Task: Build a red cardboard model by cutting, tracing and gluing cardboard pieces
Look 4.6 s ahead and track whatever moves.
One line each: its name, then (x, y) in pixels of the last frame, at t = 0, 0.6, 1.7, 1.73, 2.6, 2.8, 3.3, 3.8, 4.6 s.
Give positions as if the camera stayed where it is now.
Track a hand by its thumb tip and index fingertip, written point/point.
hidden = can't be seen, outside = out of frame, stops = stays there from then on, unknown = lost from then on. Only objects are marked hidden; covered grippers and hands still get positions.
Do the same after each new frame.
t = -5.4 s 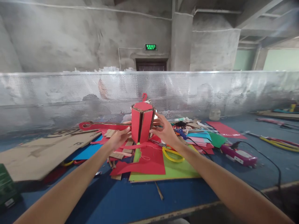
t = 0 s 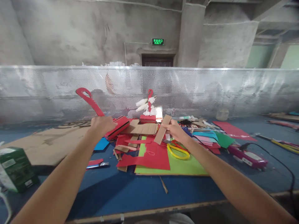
small brown cardboard strip: (163, 129) (154, 122) (156, 120) (157, 119) (170, 111) (165, 111) (150, 117) (151, 126) (151, 126)
large notched brown cardboard piece: (143, 129) (145, 130) (136, 117) (137, 116) (150, 110) (141, 109) (127, 107) (148, 108) (150, 102)
right hand: (161, 125)/(162, 122) (164, 120)/(170, 119) (166, 119)/(169, 116) (166, 119)/(170, 116) (180, 115)/(184, 112) (175, 115)/(178, 114) (155, 127)/(158, 119) (153, 126)/(152, 126) (150, 131)/(150, 126)

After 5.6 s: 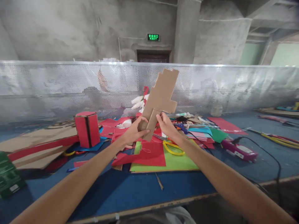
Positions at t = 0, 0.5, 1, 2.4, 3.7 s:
large notched brown cardboard piece: (160, 100) (161, 103) (161, 102) (157, 102) (157, 106)
left hand: (151, 130)/(147, 123) (154, 132)/(151, 125) (154, 134)/(152, 127) (150, 130)/(149, 124) (151, 131)/(151, 124)
right hand: (155, 114)/(156, 118) (154, 116)/(156, 117) (154, 117)/(157, 117) (150, 120)/(153, 116) (152, 120)/(153, 120)

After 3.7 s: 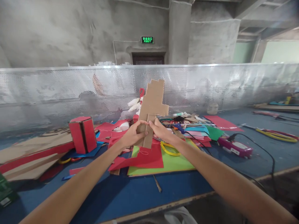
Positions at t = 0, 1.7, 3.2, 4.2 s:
small brown cardboard strip: (149, 131) (148, 127) (127, 122) (129, 132)
large notched brown cardboard piece: (152, 108) (151, 105) (123, 102) (142, 109)
left hand: (148, 133)/(148, 126) (147, 133)/(148, 122) (126, 116)/(124, 111) (135, 121)/(136, 119)

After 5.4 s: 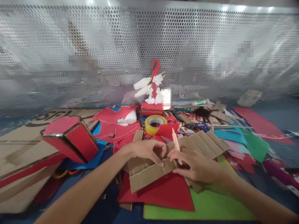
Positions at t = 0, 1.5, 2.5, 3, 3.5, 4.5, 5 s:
small brown cardboard strip: (152, 174) (157, 164) (158, 164) (157, 165) (160, 164) (166, 158) (168, 159)
large notched brown cardboard piece: (187, 151) (196, 151) (197, 149) (197, 149) (198, 151) (190, 161) (190, 161)
pale pink pen: (176, 143) (171, 139) (173, 141) (169, 147) (173, 141) (190, 151) (188, 151)
left hand: (166, 171)/(163, 159) (135, 176)/(141, 169) (135, 176)/(139, 172) (142, 173)/(141, 171) (154, 168)/(168, 169) (160, 167)/(179, 162) (160, 167)/(179, 163)
right hand: (176, 171)/(172, 163) (175, 167)/(173, 160) (178, 165)/(174, 163) (176, 166)/(174, 167) (178, 166)/(175, 162) (184, 155)/(187, 157) (182, 155)/(185, 159)

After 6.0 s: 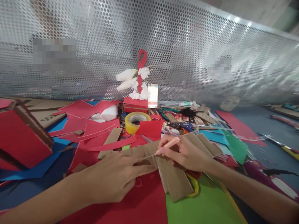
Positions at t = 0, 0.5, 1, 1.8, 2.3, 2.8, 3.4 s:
small brown cardboard strip: (145, 163) (145, 161) (137, 163) (126, 168) (126, 168) (124, 170) (117, 173)
pale pink pen: (167, 146) (167, 145) (162, 142) (157, 144) (156, 143) (153, 143) (144, 148)
left hand: (135, 174)/(157, 169) (131, 174)/(161, 163) (130, 183)/(155, 164) (146, 196)/(154, 163) (146, 196)/(154, 165) (150, 197)/(154, 165) (151, 197)/(152, 166)
right hand: (159, 150)/(161, 156) (159, 150)/(162, 155) (154, 147)/(157, 154) (147, 153)/(150, 156) (149, 150)/(150, 158) (144, 149)/(148, 158) (135, 157)/(137, 163)

